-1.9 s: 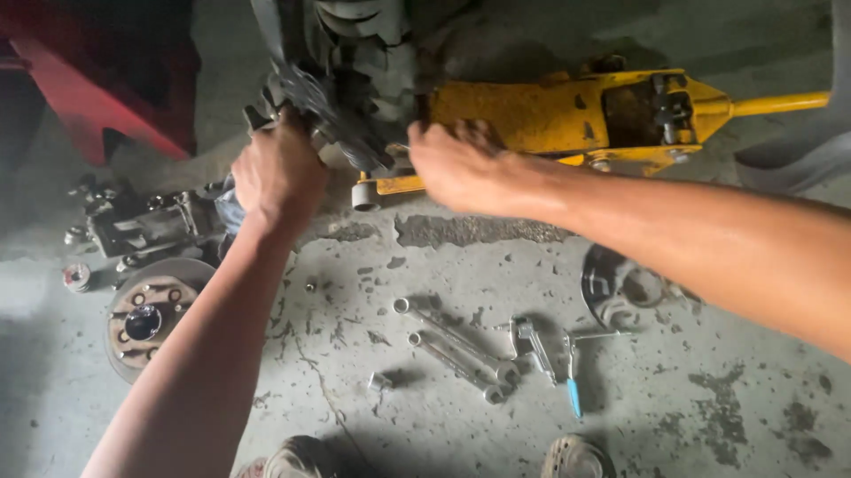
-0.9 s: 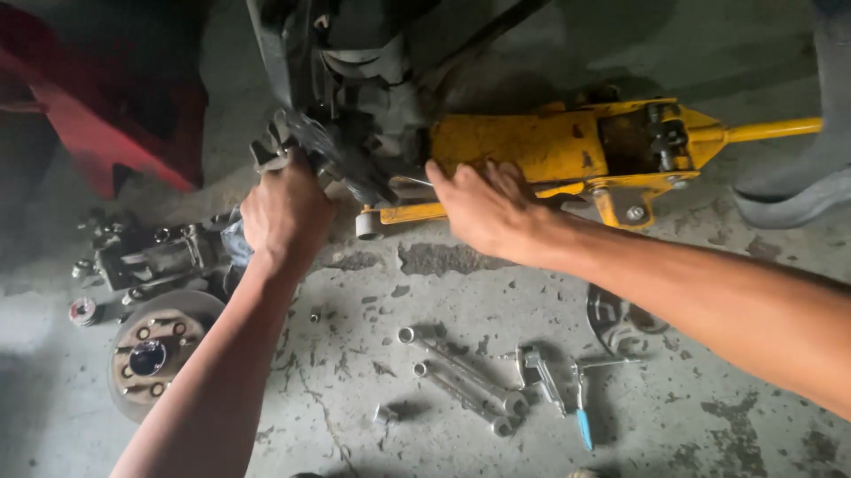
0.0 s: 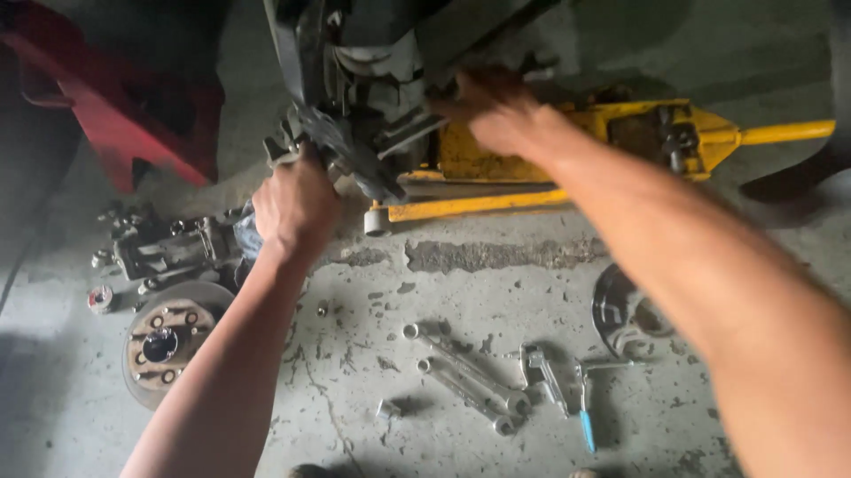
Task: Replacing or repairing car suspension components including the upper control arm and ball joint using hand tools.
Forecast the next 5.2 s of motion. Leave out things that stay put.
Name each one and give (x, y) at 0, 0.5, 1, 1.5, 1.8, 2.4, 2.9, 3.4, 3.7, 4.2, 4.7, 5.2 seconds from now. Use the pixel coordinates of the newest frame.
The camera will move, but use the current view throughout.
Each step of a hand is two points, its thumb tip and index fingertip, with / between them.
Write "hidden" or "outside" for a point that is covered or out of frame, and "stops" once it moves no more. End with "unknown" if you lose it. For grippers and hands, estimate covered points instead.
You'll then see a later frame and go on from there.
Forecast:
large silver combination wrench: (463, 110) (475, 145) (497, 172) (504, 162) (495, 134) (502, 149) (504, 211) (485, 139) (470, 111) (488, 153) (486, 153) (503, 179)
black steering knuckle with spindle: (340, 143) (331, 145) (336, 135) (337, 152) (332, 155) (345, 150) (334, 140) (328, 148) (330, 143) (332, 155) (333, 155) (330, 129)
left hand: (313, 179)/(313, 156) (327, 193)/(309, 160) (320, 177)/(319, 159) (325, 194)/(316, 160) (322, 195)/(311, 156) (331, 183)/(330, 157) (331, 179)/(330, 159) (328, 193)/(308, 153) (316, 191)/(309, 160) (309, 191)/(306, 158) (324, 193)/(315, 159) (337, 171)/(334, 155)
right hand: (453, 118)/(415, 99) (483, 162)/(495, 152) (509, 184)/(528, 176) (528, 158)/(544, 163) (517, 129)/(530, 127) (531, 159)/(543, 155) (535, 223)/(537, 223) (520, 141)/(537, 145) (506, 99)/(514, 92) (517, 159)/(536, 159) (508, 158)/(529, 157) (537, 192)/(541, 188)

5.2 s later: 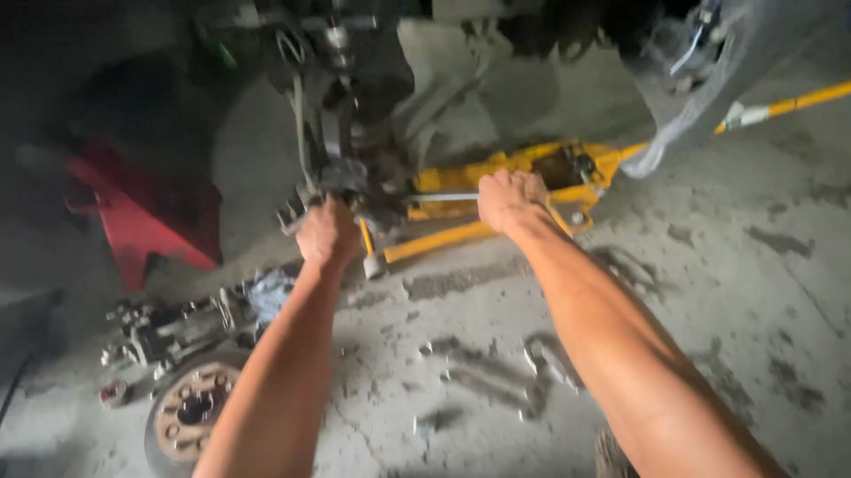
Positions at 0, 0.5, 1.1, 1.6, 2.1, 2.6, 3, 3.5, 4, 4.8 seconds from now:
large silver combination wrench: (472, 197) (479, 191) (445, 177) (447, 160) (445, 189) (451, 221) (472, 216) (476, 169) (456, 170) (451, 179)
black steering knuckle with spindle: (343, 183) (351, 197) (343, 208) (366, 187) stops
left hand: (346, 220)/(341, 210) (345, 233)/(334, 213) (332, 225)/(326, 215) (432, 186)/(416, 182) (469, 188)/(463, 188) (467, 217)/(464, 214) (483, 212)/(485, 210) (496, 170)/(495, 171) (475, 164)/(470, 169) (483, 187)/(477, 155)
right hand: (498, 198)/(500, 198) (493, 202)/(498, 204) (469, 166)/(472, 158) (468, 177)/(476, 160) (480, 154)/(484, 157) (493, 209)/(492, 205) (509, 215)/(509, 222) (532, 165)/(530, 163) (512, 108)/(505, 117) (502, 134)/(504, 150)

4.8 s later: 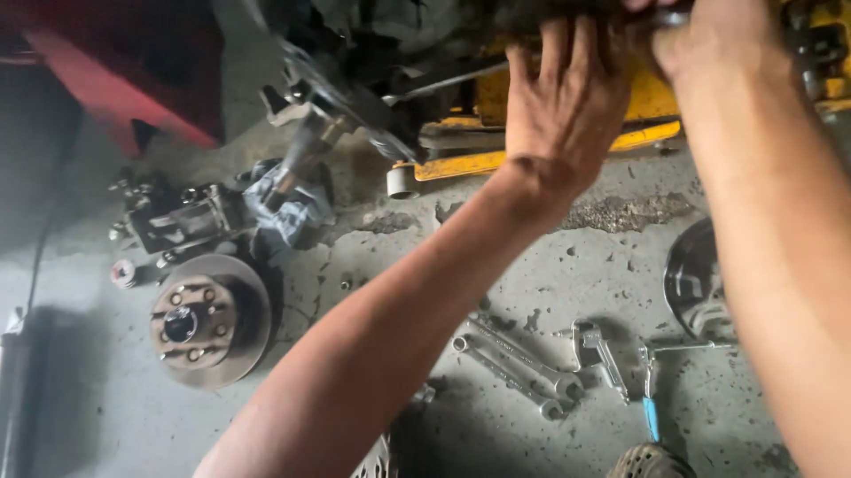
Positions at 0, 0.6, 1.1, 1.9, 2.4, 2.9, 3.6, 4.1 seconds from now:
large silver combination wrench: (539, 57) (555, 76) (549, 109) (554, 160) (556, 190) (516, 118) (509, 75) (536, 32)
left hand: (597, 85)/(608, 9) (615, 45)/(606, 59) (598, 77)/(589, 71) (656, 203)/(657, 199) (638, 235)/(623, 238) (561, 108)/(549, 135) (563, 49)/(558, 58) (587, 22)/(572, 22)
right hand: outside outside (741, 0)/(686, 27) unknown

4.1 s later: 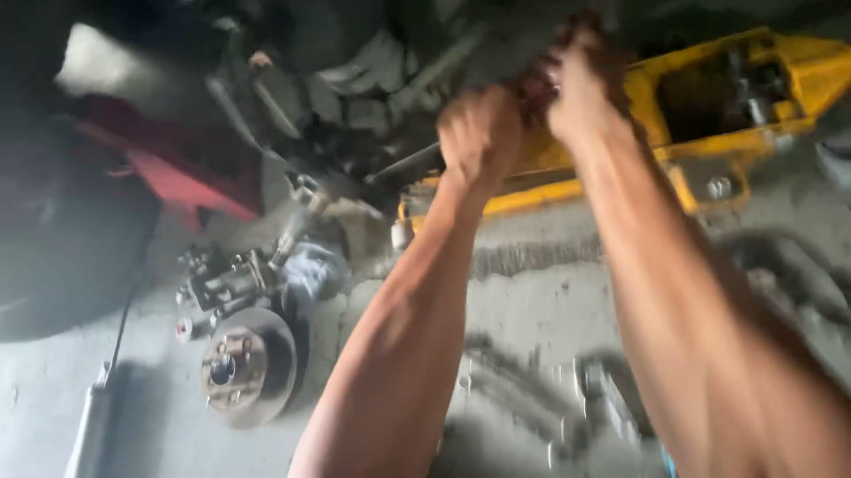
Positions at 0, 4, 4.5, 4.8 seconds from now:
left hand: (507, 121)/(497, 121) (289, 281)/(291, 277) (280, 279)/(281, 268) (246, 288)/(242, 262)

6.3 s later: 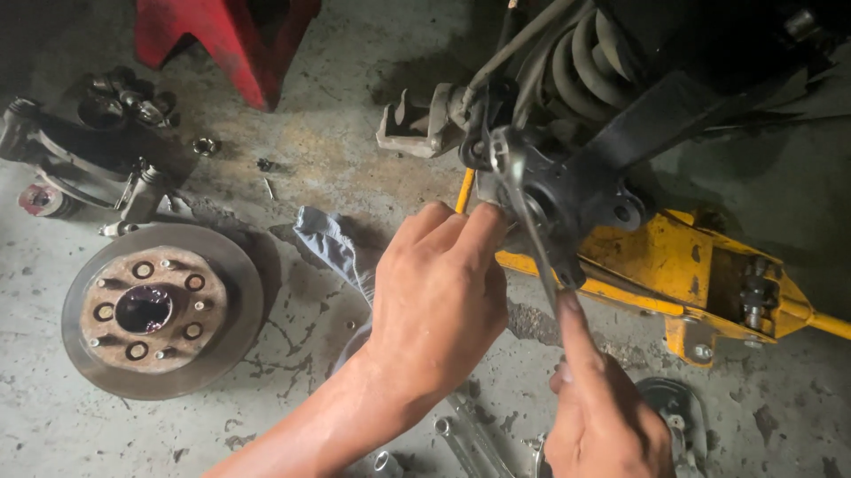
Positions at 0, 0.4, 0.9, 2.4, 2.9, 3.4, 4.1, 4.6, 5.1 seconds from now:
large silver combination wrench: (552, 289) (547, 289) (539, 283) (536, 267) (537, 272) (535, 281) (609, 337) (599, 380) (592, 397)
left hand: (483, 263)/(494, 239) (483, 266)/(490, 237) (482, 271)/(492, 243) (473, 258)/(484, 218) (469, 257)/(488, 210) (465, 243)/(479, 209) (389, 208)/(398, 202) (395, 250)/(393, 232) (393, 257)/(392, 238)
right hand: (572, 372)/(564, 302) (577, 367)/(569, 300) (569, 364)/(558, 292) (560, 347)/(552, 271) (554, 342)/(555, 267) (557, 346)/(553, 275) (599, 389)/(616, 342) (603, 419)/(618, 383) (583, 429)/(597, 399)

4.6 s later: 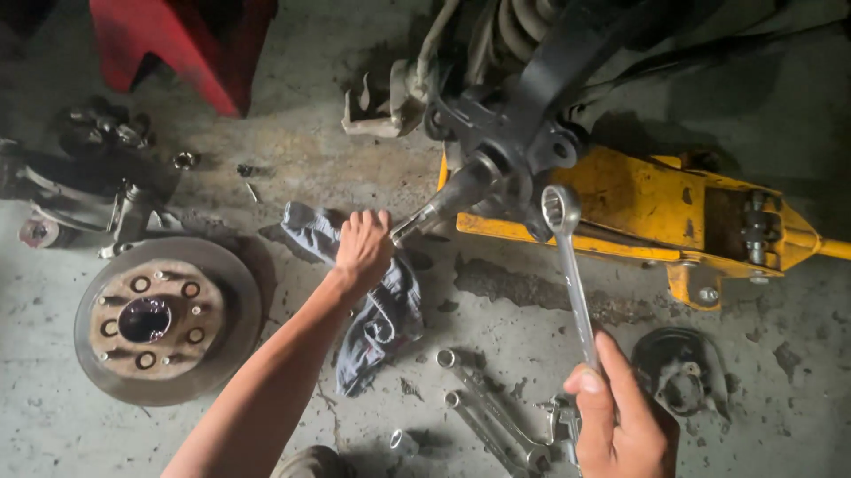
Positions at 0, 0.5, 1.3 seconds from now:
large silver combination wrench: (585, 339) (586, 358) (547, 371)
left hand: (386, 238)/(382, 221) (385, 244)/(382, 226) (428, 318)/(436, 307)
right hand: (592, 376)/(605, 339) (579, 390)/(592, 360) (533, 387)/(538, 370)

